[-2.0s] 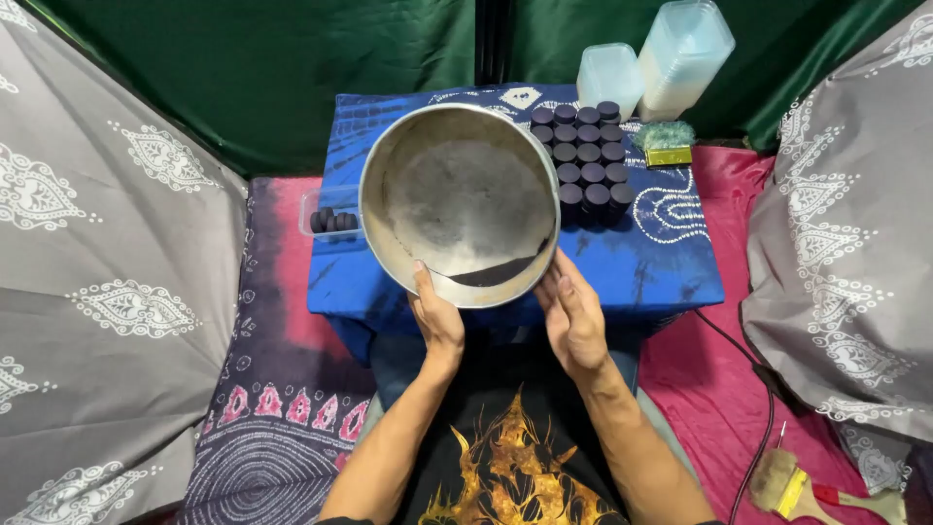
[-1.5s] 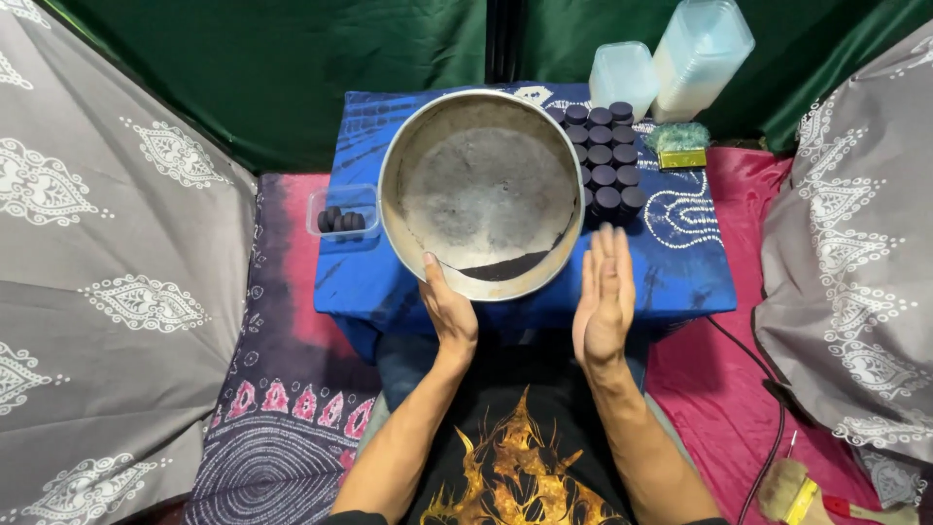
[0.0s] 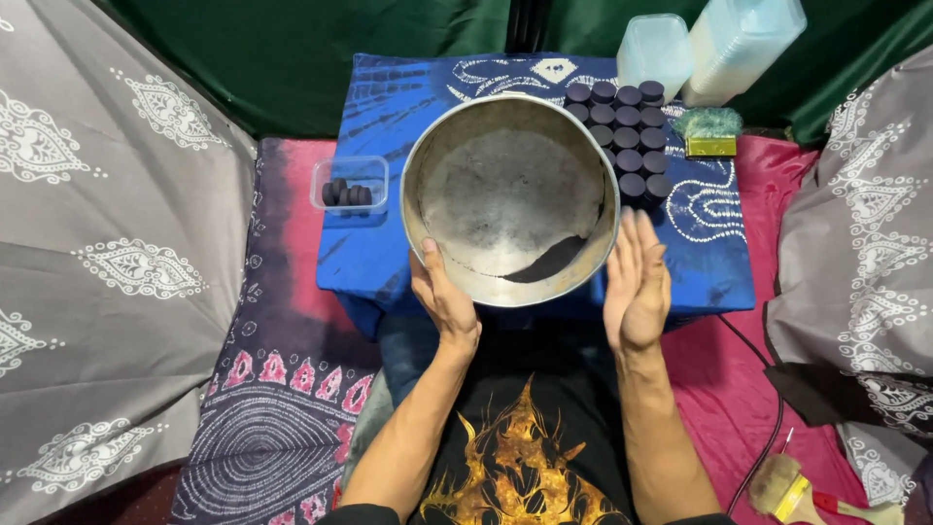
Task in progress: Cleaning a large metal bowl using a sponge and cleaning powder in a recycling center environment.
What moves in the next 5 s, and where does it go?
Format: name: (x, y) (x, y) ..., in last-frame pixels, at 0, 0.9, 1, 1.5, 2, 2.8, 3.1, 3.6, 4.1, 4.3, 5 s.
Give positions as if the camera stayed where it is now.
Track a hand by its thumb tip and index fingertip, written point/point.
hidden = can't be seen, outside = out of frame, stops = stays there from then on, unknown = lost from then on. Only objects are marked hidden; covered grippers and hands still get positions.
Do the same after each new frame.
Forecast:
large round metal bowl: (509, 201) (522, 208) (526, 211) (527, 202) (518, 201) (459, 225) (479, 225) (477, 232) stops
left hand: (428, 236)/(424, 214) (438, 236)/(438, 216) (440, 239)/(441, 220) (442, 230)/(438, 208) (438, 236)/(436, 217) (398, 274)/(402, 270) (417, 266)/(411, 270) (497, 250)/(468, 231) (588, 217)/(577, 176) (587, 218)/(577, 187) (589, 217)/(578, 191)
right hand: (664, 248)/(643, 211) (691, 238)/(654, 203) (694, 237)/(669, 200) (682, 237)/(652, 205) (656, 267)/(647, 229) (514, 274)/(535, 250) (535, 275)/(553, 261) (589, 258)/(611, 241) (605, 208)/(633, 189) (594, 212)/(613, 193) (597, 211)/(616, 200)

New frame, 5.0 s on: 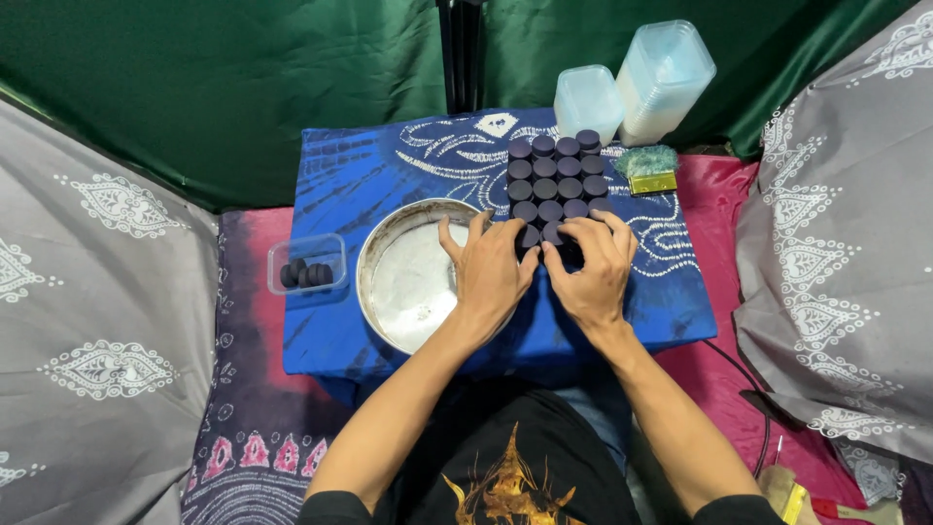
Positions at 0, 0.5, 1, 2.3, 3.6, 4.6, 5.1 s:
dark round disc: (528, 236) (444, 253) (409, 302) (424, 354) hidden hidden (428, 346)
dark round disc: (554, 233) (497, 248) (436, 300) (445, 350) hidden hidden hidden
dark round disc: (582, 226) (582, 226) (582, 226) (582, 226) hidden (614, 230) (612, 232)
left hand: (536, 249)/(522, 225) (459, 267)/(442, 237) (411, 318)/(407, 288) (419, 350)/(423, 339) (544, 252)/(539, 227) (582, 244)/(587, 227) (589, 239)/(586, 229)
right hand: (543, 242)/(559, 230) (488, 260)/(508, 235) (438, 308)/(429, 281) (440, 347)/(449, 340) (570, 252)/(586, 227) (600, 248)/(608, 229) (600, 248)/(607, 230)

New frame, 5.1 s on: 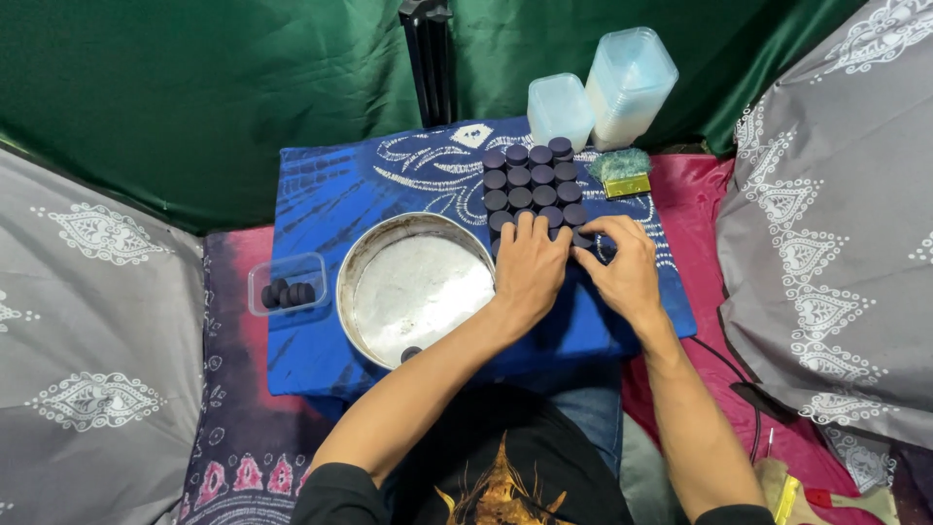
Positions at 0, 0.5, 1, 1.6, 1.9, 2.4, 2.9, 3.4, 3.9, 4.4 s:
dark round disc: hidden (500, 255) (386, 332) (389, 359) (389, 361) (393, 362) hidden hidden hidden hidden
dark round disc: (582, 239) (545, 236) (430, 323) (451, 350) (446, 349) (446, 346) (438, 332) (447, 346) (434, 331) (425, 340)
left hand: (564, 245)/(560, 235) (491, 249)/(503, 246) (383, 317)/(384, 320) (389, 349)/(390, 351) (388, 350)/(392, 354) (396, 353)/(399, 354) (426, 426)/(418, 357) (420, 399)/(423, 353) (430, 403)/(426, 352) (398, 406)/(392, 355)
right hand: (576, 253)/(581, 235) (549, 245)/(552, 227) (429, 315)/(434, 313) (440, 348)/(450, 341) (437, 342)/(443, 338) (439, 339)/(445, 335) (436, 319)/(439, 322) (442, 337)/(446, 338) (435, 321)/(439, 321) (425, 364)/(429, 362)

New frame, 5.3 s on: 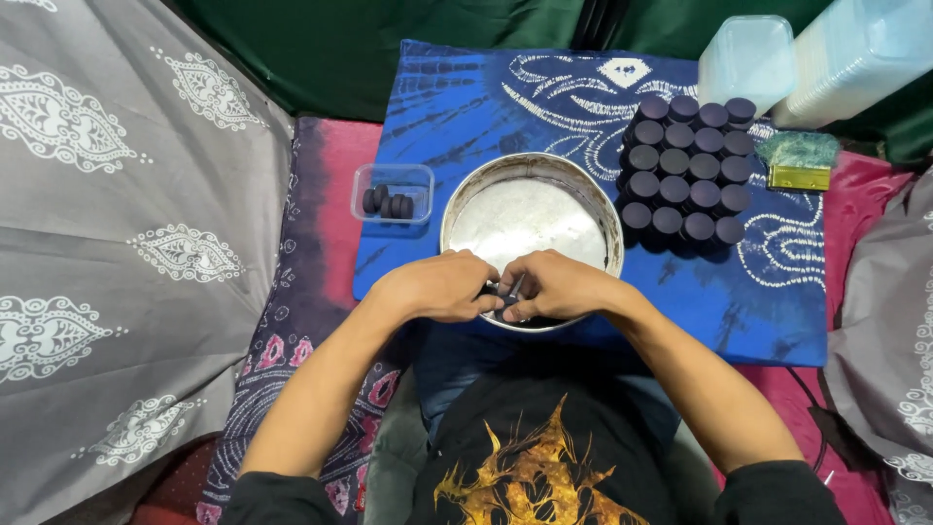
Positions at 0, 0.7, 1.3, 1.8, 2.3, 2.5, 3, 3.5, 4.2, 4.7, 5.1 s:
dark round disc: (494, 299) (498, 278) (543, 246) (545, 237) (520, 250) (513, 257) (575, 240) (703, 276) (726, 251) stops
dark round disc: (509, 305) (515, 304) (559, 251) (548, 245) (521, 255) (514, 262) (572, 247) (699, 280) (722, 255) stops
dark round disc: (488, 292) (496, 273) (539, 245) (549, 232) (521, 245) (514, 253) (578, 235) (710, 271) (733, 245) stops
dark round disc: (512, 295) (518, 298) (565, 252) (545, 249) (554, 249) (558, 250) (568, 250) (694, 284) (719, 260) stops
left hand: (496, 303)/(485, 291) (489, 269)/(496, 261) (529, 246)/(533, 225) (503, 232)/(506, 203) (500, 252)/(504, 234) (496, 250)/(496, 235) (481, 251)/(466, 242) (486, 250)/(463, 240) (467, 254)/(433, 237) (742, 141)/(739, 95) outside
right hand: (511, 321)/(514, 302) (513, 316)/(518, 292) (551, 266)/(553, 223) (536, 255)/(538, 211) (524, 262)/(516, 229) (519, 269)/(510, 239) (561, 266)/(580, 201) (681, 282)/(711, 256) (727, 261)/(773, 241) (826, 155)/(896, 129) (820, 64)/(926, 35)

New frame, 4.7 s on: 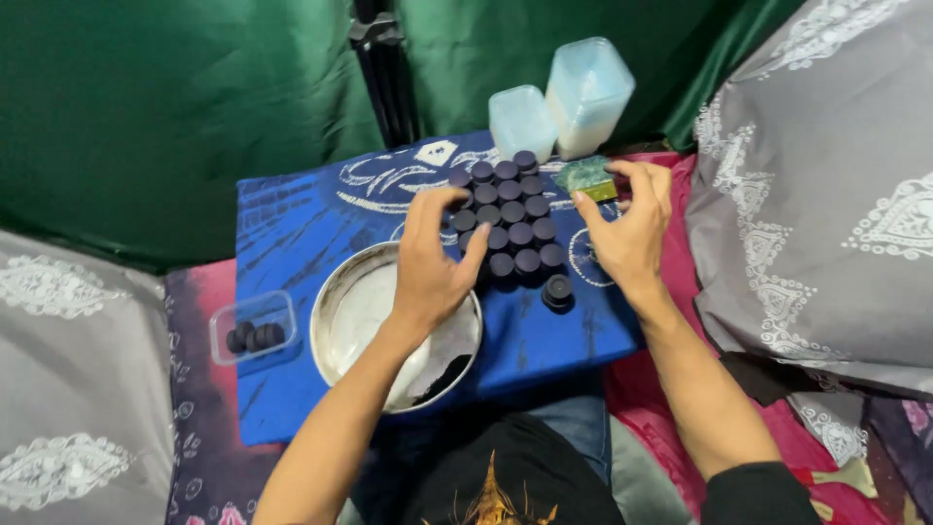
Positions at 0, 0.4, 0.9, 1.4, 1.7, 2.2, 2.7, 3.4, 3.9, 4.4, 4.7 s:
large round metal bowl: (395, 327) (395, 327) (395, 327) (395, 327) (395, 327) (395, 327) (409, 313) (416, 243) (392, 251) (401, 290) (406, 322)
clear plastic container: (593, 73) (593, 73) (570, 77) (574, 62) (572, 58) (469, 259) (322, 432) (361, 410) (404, 367) (404, 361) hidden
left hand: (489, 222)/(468, 194) (542, 86)/(520, 66) (541, 77)/(534, 60) (543, 64)/(537, 48) (549, 60)/(528, 41) (477, 307)/(427, 215) (366, 455)/(287, 404) (400, 426)/(326, 381) (433, 382)/(369, 337) (429, 372)/(359, 332) (428, 367)/(369, 338)
right hand: (578, 197)/(609, 167) (550, 133)/(603, 97) (547, 117)/(587, 93) (551, 109)/(585, 89) (547, 114)/(585, 95) (509, 318)/(520, 270) (462, 344)/(485, 348) (487, 297)/(497, 286) (460, 301)/(467, 244) (454, 307)/(465, 272) (464, 319)/(461, 283)

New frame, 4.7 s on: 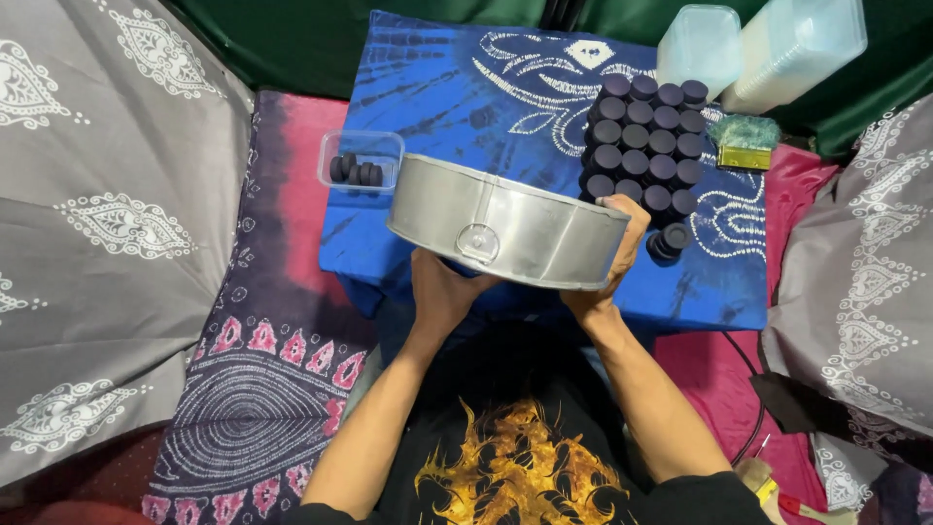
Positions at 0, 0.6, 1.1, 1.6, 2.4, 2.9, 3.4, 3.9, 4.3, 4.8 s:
large round metal bowl: (507, 223) (506, 241) (508, 251) (526, 237) (547, 158) (494, 268) (505, 269) (499, 269) (511, 251) (620, 144)
left hand: (505, 276)/(456, 226) (506, 276)/(448, 220) (509, 275)/(441, 209) (507, 279)/(431, 203) (426, 185)/(417, 130) (446, 222)/(441, 174) (442, 251)/(427, 208) (502, 252)/(466, 190) (507, 274)/(462, 204) (452, 227)/(421, 124)
right hand: (598, 236)/(599, 201) (585, 240)/(607, 211) (588, 244)/(611, 224) (620, 237)/(624, 222) (609, 233)/(633, 208) (608, 250)/(617, 236) (624, 258)/(624, 242) (605, 263)/(614, 245) (611, 256)/(623, 237) (611, 241)/(623, 232)

